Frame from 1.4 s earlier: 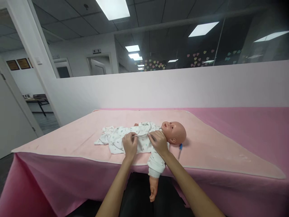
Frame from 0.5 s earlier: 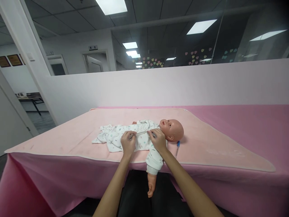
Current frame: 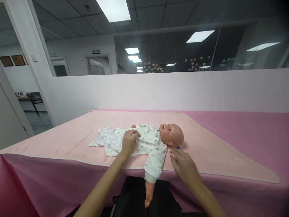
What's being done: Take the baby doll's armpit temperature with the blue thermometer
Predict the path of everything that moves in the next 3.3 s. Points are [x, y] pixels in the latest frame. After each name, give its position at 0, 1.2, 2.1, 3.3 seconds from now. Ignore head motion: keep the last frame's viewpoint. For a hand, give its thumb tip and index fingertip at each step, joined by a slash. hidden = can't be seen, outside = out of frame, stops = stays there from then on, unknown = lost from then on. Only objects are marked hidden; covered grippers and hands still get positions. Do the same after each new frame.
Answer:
blue-capped thermometer: [177, 150] [161, 129] hidden hidden
right hand: [171, 155]/[169, 154] [172, 132]/[167, 133] [157, 131]/[157, 135] [174, 122]/[169, 124]

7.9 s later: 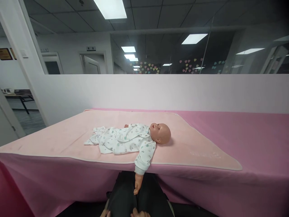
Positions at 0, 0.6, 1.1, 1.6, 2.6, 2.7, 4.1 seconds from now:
blue-capped thermometer: hidden hidden hidden hidden [164, 145] [170, 150] [171, 149]

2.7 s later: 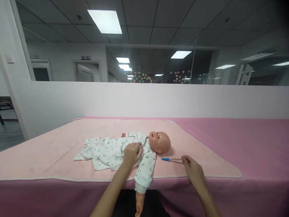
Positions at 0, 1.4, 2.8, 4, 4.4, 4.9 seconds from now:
left hand: [141, 146]/[142, 145] [140, 142]/[140, 142] [138, 145]/[142, 139] [140, 141]/[140, 141] stops
right hand: [185, 158]/[182, 157] [146, 142]/[143, 140] [145, 142]/[141, 139] [144, 142]/[142, 139] [143, 141]/[143, 138] [144, 142]/[144, 136]

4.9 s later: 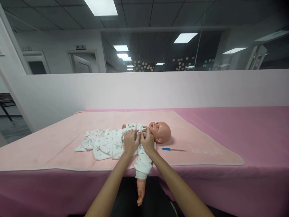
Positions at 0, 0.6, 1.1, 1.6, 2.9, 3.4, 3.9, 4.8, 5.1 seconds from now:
left hand: [139, 134]/[139, 133] [139, 134]/[140, 134] [137, 134]/[139, 133] [135, 136]/[137, 131] [131, 139]/[133, 137] [132, 139]/[133, 136] [132, 139]/[134, 135] [131, 139]/[133, 137] [130, 138]/[133, 138]
right hand: [143, 133]/[142, 128] [144, 134]/[141, 133] [141, 136]/[138, 133] [143, 134]/[140, 131] [135, 136]/[131, 135] [137, 138]/[132, 134] [138, 137]/[133, 135] [137, 137]/[133, 136] [137, 138]/[132, 137]

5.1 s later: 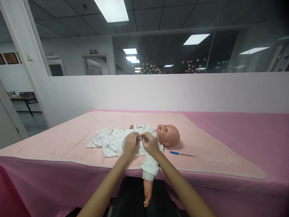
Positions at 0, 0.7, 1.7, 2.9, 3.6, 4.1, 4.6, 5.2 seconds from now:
left hand: [138, 138]/[141, 138] [139, 140]/[141, 141] [127, 135]/[128, 134] [132, 141]/[135, 138] [133, 140]/[135, 135] [133, 140]/[135, 134] [132, 141]/[134, 135] [124, 139]/[125, 135]
right hand: [145, 138]/[140, 137] [145, 136]/[140, 135] [133, 142]/[132, 142] [137, 139]/[134, 139] [138, 137]/[136, 137] stops

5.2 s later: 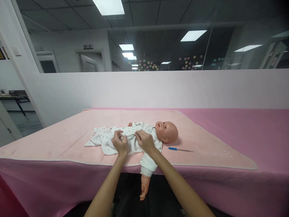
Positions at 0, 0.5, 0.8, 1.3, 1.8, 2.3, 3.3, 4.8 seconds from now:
blue-capped thermometer: [180, 149] [180, 149] [180, 149] [180, 149] [180, 149] [180, 150] [167, 150] [141, 147]
left hand: [123, 137]/[123, 133] [124, 134]/[123, 132] [126, 133]/[127, 131] [122, 133]/[122, 129] [119, 134]/[120, 128] [122, 135]/[126, 133] stops
right hand: [136, 135]/[136, 135] [143, 130]/[141, 134] [143, 131]/[142, 133] [149, 130]/[146, 129] [152, 130]/[148, 128] [186, 152]/[182, 149] [162, 140]/[165, 152] [138, 136]/[144, 147]

